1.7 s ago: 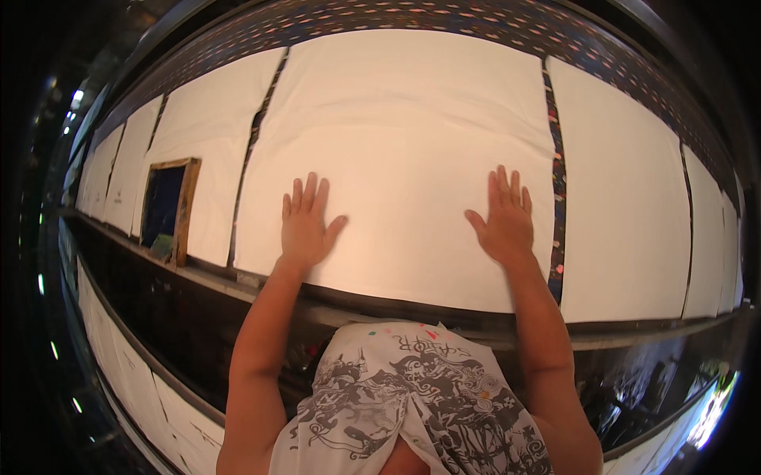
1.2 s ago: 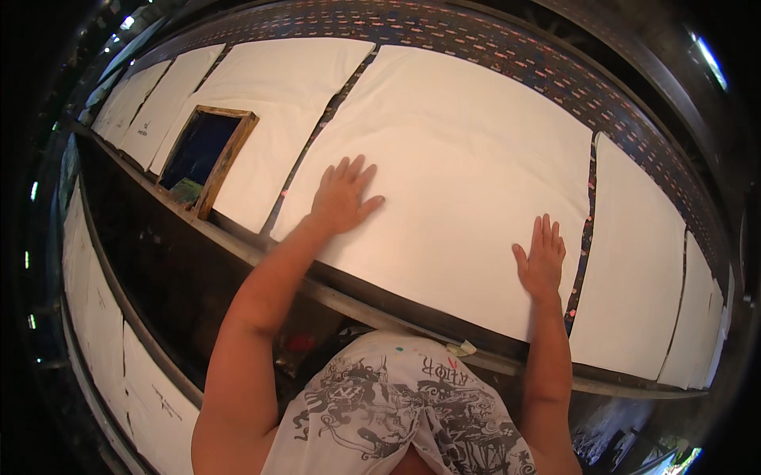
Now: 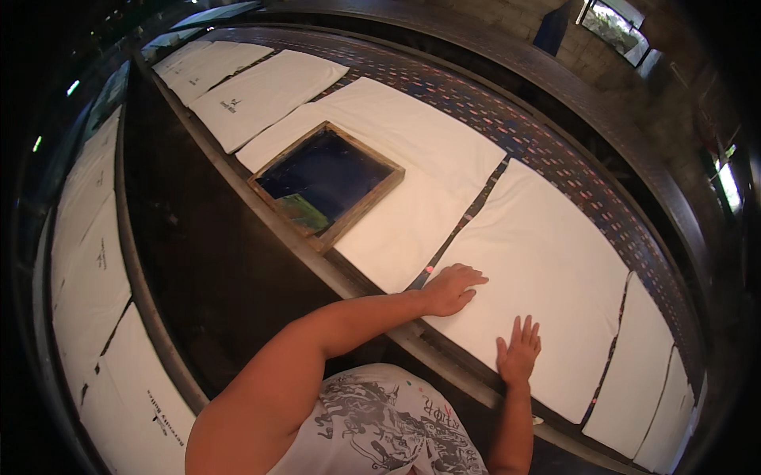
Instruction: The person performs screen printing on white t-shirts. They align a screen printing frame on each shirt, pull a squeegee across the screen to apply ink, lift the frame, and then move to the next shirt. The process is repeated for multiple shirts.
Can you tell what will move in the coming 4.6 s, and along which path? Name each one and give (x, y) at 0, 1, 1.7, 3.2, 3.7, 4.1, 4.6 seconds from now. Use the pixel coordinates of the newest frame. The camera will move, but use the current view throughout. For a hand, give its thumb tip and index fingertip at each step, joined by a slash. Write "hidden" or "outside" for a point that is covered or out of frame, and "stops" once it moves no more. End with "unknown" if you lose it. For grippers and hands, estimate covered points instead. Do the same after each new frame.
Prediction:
green wooden squeegee: (302, 215) (302, 215) (318, 202) (324, 160) (340, 195) (318, 212) (306, 220)
left hand: (472, 296)/(481, 283) (245, 145)/(245, 117) (303, 158)/(313, 152) (300, 160)/(312, 152) (298, 160)/(309, 152) (301, 158)/(311, 152) (291, 176)/(305, 159)
right hand: (499, 340)/(520, 318) (306, 244)/(305, 225) (336, 218)/(331, 200) (342, 169)/(331, 157) (357, 210)/(342, 193) (319, 227)/(320, 210) (310, 238)/(328, 218)

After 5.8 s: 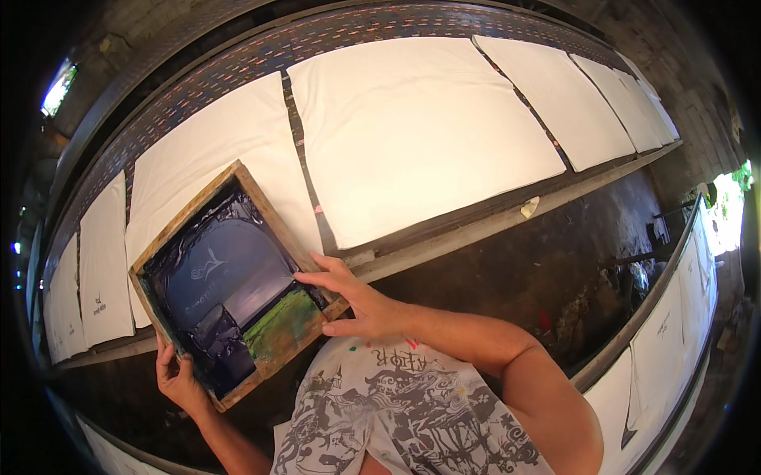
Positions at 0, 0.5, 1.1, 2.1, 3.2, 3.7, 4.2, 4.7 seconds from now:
wooden screen printing frame: (235, 285) (310, 211) (442, 156) (449, 167) (452, 168) (451, 164) (453, 165) (450, 160)
green wooden squeegee: (283, 329) (351, 266) (482, 200) (491, 205) (491, 205) (487, 192) (494, 205) (439, 164)
left hand: (185, 356)/(171, 342) (228, 273)/(220, 255) (378, 199)/(375, 183) (397, 203)/(393, 188) (396, 204)/(393, 192) (391, 189)/(378, 161) (399, 208)/(386, 169) (401, 208)/(388, 176)
right hand: (321, 336)/(297, 274) (394, 268)/(385, 214) (513, 188)/(506, 163) (522, 190)/(515, 171) (518, 188)/(516, 169) (509, 198)/(493, 186) (520, 211)/(496, 198) (459, 174)/(436, 158)

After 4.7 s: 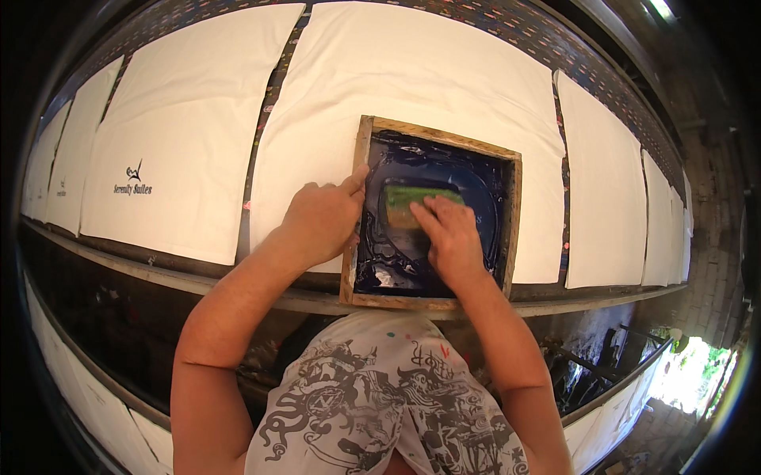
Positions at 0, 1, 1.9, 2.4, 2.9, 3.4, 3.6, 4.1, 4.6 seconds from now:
green wooden squeegee: (421, 207) (422, 204) (446, 265) (414, 186) (447, 204) (443, 255) (440, 256) (418, 169) (455, 211)
left hand: (346, 241)/(352, 196) (341, 236)/(349, 199) (344, 232)/(354, 191) (345, 225)/(352, 193) (341, 224)/(351, 190) (340, 237)/(346, 196) (348, 218)/(351, 192) (354, 198)/(361, 176) (348, 200)/(356, 179)
right hand: (435, 233)/(417, 205) (450, 217)/(424, 208) (468, 278)/(450, 261) (440, 203)/(414, 181) (474, 215)/(448, 197) (458, 271)/(441, 252) (463, 268)/(444, 251) (447, 180)/(421, 167) (479, 219)/(455, 214)

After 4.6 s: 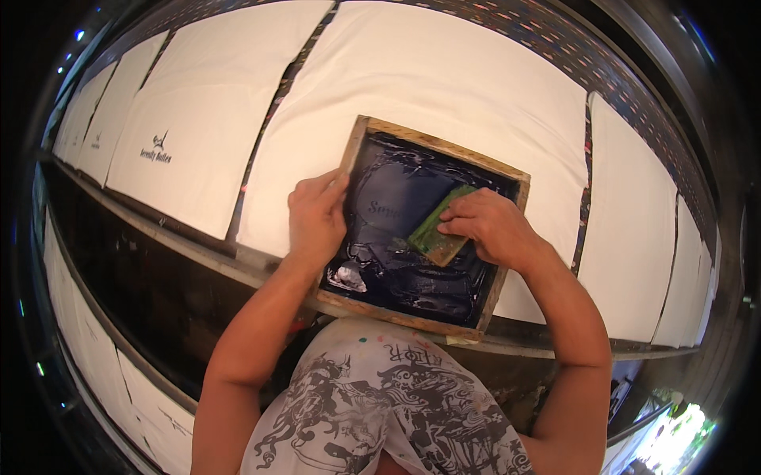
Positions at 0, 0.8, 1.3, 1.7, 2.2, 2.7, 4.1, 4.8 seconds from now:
green wooden squeegee: (446, 226) (435, 285) (410, 178) (398, 244) (425, 250) (428, 169) (441, 271) (394, 256)
left hand: (338, 197)/(347, 177) (354, 190)/(357, 173) (350, 189)/(357, 173) (347, 193)/(354, 177) (340, 193)/(348, 178) (345, 188)/(353, 171) (347, 192)/(353, 178) (353, 189)/(358, 174)
right hand: (473, 239)/(445, 229) (458, 305)/(441, 280) (436, 198)/(412, 177) (427, 261)/(404, 236) (442, 269)/(423, 242) (453, 188)/(432, 170) (465, 282)/(446, 263) (411, 280)/(386, 252)

